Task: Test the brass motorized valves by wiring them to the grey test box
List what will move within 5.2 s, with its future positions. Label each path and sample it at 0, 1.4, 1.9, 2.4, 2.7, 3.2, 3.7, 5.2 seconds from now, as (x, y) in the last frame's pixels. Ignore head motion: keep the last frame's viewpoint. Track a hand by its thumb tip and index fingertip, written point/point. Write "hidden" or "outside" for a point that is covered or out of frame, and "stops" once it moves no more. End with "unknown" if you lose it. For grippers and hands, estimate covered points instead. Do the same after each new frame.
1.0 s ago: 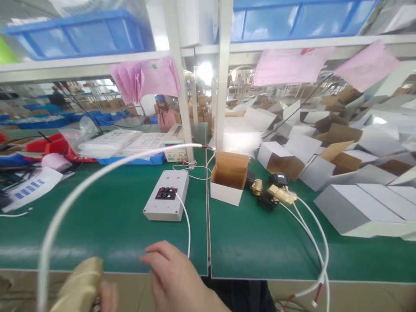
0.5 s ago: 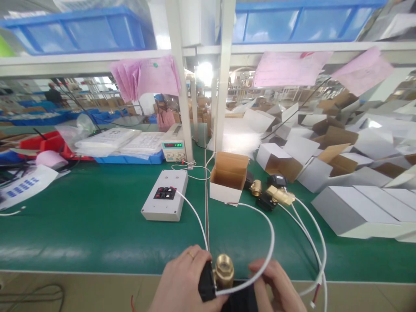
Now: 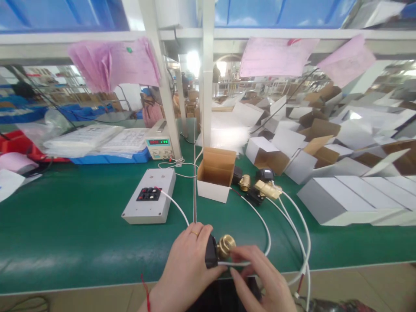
brass motorized valve with black actuator and white cable: (218, 250) (230, 261) (232, 285) outside outside outside outside outside
left hand: (215, 258)/(213, 236) (231, 281)/(231, 233) (239, 309)/(232, 246) outside/(229, 275) outside/(234, 298) outside/(229, 288) outside/(249, 305) outside/(248, 297)
right hand: (235, 267)/(226, 252) (231, 265)/(234, 248) unknown

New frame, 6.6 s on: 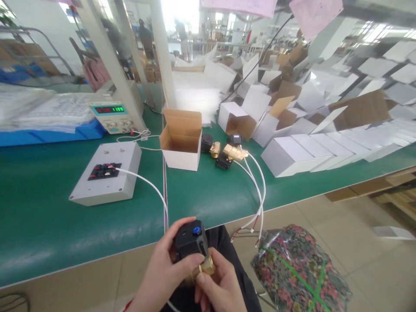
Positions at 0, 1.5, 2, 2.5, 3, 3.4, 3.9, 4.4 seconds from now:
brass motorized valve with black actuator and white cable: (194, 250) (194, 260) (179, 263) (170, 257) (176, 260) (184, 256) (175, 242) (168, 243)
left hand: (199, 253)/(193, 221) (190, 240)/(190, 226) (169, 230)/(190, 232) (168, 235)/(193, 233) (170, 234)/(185, 232) (167, 230)/(177, 226) (175, 235)/(165, 223) (160, 226)/(160, 219)
right hand: (194, 271)/(194, 268) (197, 266)/(205, 273) (204, 268)/(203, 290) outside (227, 259)/(215, 292) (222, 246)/(215, 273) (189, 304)/outside (174, 285)/(187, 305)

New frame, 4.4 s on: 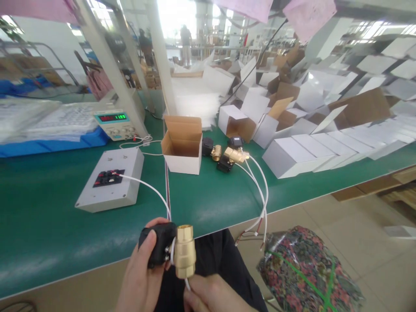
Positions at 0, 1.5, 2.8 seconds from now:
brass motorized valve with black actuator and white cable: (172, 248) (170, 244) (188, 238)
left hand: (163, 231)/(164, 224) (163, 235)/(177, 230) (181, 235)/(176, 228)
right hand: (179, 291)/(192, 311) (186, 304)/(173, 274) (201, 253)/(199, 274)

